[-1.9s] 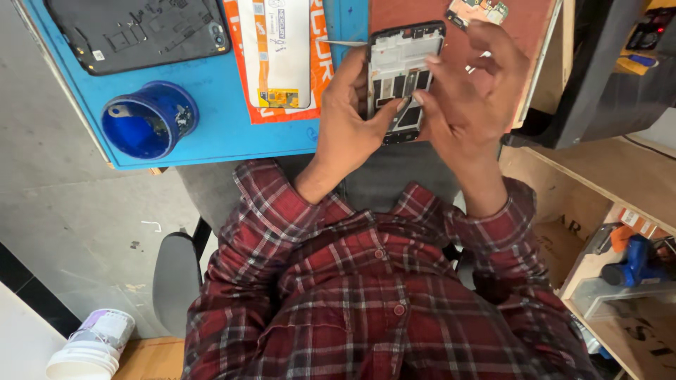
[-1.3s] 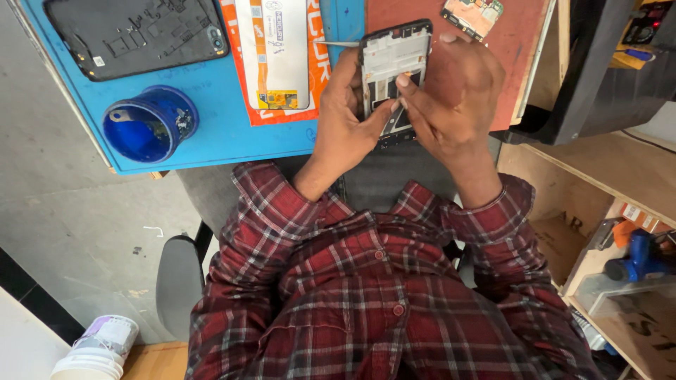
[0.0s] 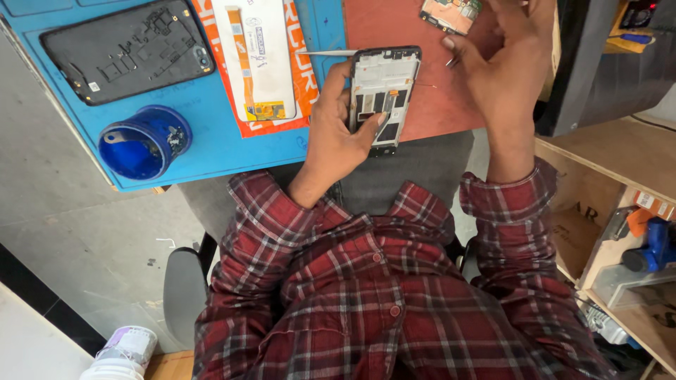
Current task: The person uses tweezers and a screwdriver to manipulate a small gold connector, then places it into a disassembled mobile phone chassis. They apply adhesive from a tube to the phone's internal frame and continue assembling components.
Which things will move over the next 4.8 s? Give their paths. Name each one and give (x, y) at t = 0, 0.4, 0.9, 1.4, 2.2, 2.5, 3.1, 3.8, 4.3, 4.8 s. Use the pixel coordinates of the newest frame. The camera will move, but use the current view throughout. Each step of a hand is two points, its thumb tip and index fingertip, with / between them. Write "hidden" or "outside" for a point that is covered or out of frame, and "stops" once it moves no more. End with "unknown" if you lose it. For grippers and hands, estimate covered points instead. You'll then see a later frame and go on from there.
green and copper phone motherboard: (451, 13) (454, 13) (396, 65) (387, 71) (381, 68) (382, 67) (381, 79) stops
left hand: (382, 116)/(365, 62) (382, 116)/(365, 61) (384, 115)/(366, 62) (385, 114)/(367, 60) (382, 115)/(365, 62) (381, 114)/(366, 62) (383, 99)/(374, 77) (375, 91)/(371, 83) stops
right hand: (449, 40)/outside (469, 21)/(482, 9) (423, 59)/(434, 48) (411, 71)/(423, 56) (402, 64)/(414, 53) (398, 62)/(420, 55) (394, 71)/(401, 53) (387, 69)/(393, 61) (388, 72)/(395, 65) (403, 74)/(406, 44)

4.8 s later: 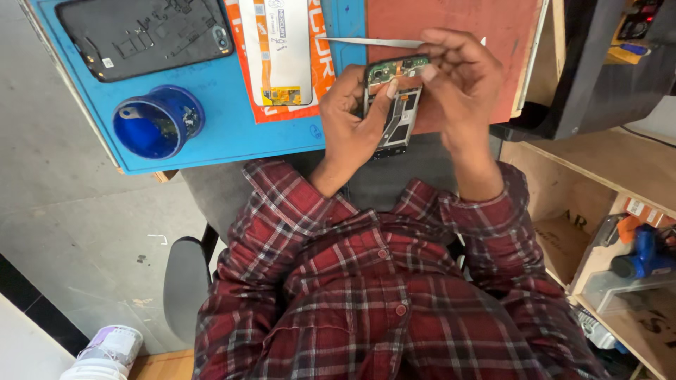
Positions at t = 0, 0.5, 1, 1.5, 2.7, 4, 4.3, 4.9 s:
right hand: (420, 70)/(425, 40) (407, 89)/(414, 63) (404, 87)/(410, 72) (407, 91)/(411, 69) (421, 87)/(420, 75) (426, 81)/(421, 78) (423, 85)/(422, 76) (426, 79)/(425, 67)

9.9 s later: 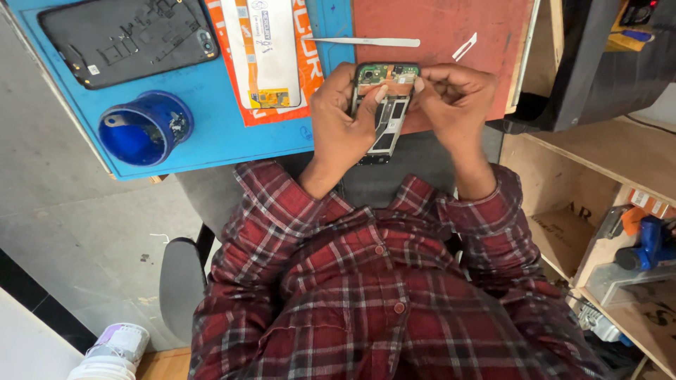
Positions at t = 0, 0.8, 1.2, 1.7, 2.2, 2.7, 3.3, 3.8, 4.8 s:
disassembled phone chassis: (383, 112) (387, 114) (388, 114) (393, 113) (393, 117) (402, 104) (394, 96) (391, 108) (371, 99)
green and copper phone motherboard: (387, 81) (394, 83) (397, 82) (403, 80) (401, 84) (412, 68) (401, 55) (382, 67) hidden
left hand: (382, 88)/(377, 81) (368, 76)/(376, 80) (359, 72)/(380, 85) (366, 99)/(375, 81) (366, 101)/(375, 94) (378, 86)/(386, 76) (365, 79)/(373, 64) (342, 100)/(346, 75) (312, 112)/(321, 102)
right hand: (419, 78)/(418, 76) (411, 90)/(416, 78) (418, 87)/(422, 78) (424, 84)/(428, 75) (423, 88)/(429, 80) (435, 73)/(442, 62) (421, 57)/(426, 45) (406, 54)/(400, 38) (389, 106)/(385, 75)

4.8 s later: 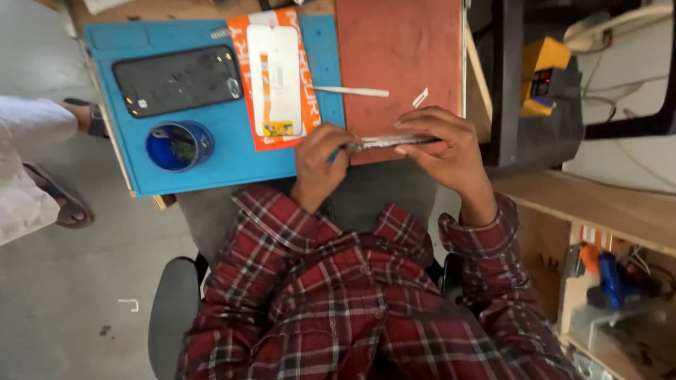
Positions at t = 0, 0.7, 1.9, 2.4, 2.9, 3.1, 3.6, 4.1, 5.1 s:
disassembled phone chassis: (389, 142) (407, 155) (411, 161) (411, 163) (413, 167) (413, 166) (409, 162) stops
left hand: (344, 150)/(353, 141) (388, 156)/(388, 145) (394, 163)/(399, 151) (390, 164)/(398, 154) (388, 165)/(398, 156) (387, 165)/(399, 157) (389, 164)/(398, 158) (390, 163)/(400, 158) (389, 164)/(406, 158)
right hand: (401, 148)/(400, 125) (414, 160)/(418, 150) (413, 166)/(419, 149) (412, 169)/(419, 152) (413, 173)/(418, 156) (412, 173)/(418, 158) (412, 170)/(418, 161) (410, 168)/(417, 164) (422, 169)/(417, 162)

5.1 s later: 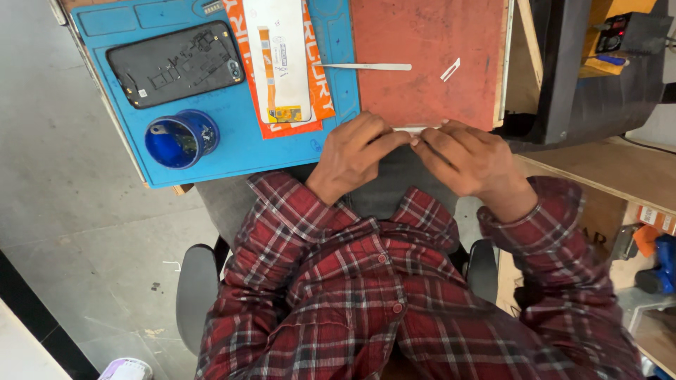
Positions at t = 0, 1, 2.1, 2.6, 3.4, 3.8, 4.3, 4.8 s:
right hand: (425, 145)/(418, 139) (424, 146)/(423, 145) (411, 147)/(416, 146) (411, 142)/(419, 150) (417, 143)/(416, 139) (414, 144)/(415, 140) (418, 146)/(420, 140) (426, 139)/(415, 128)

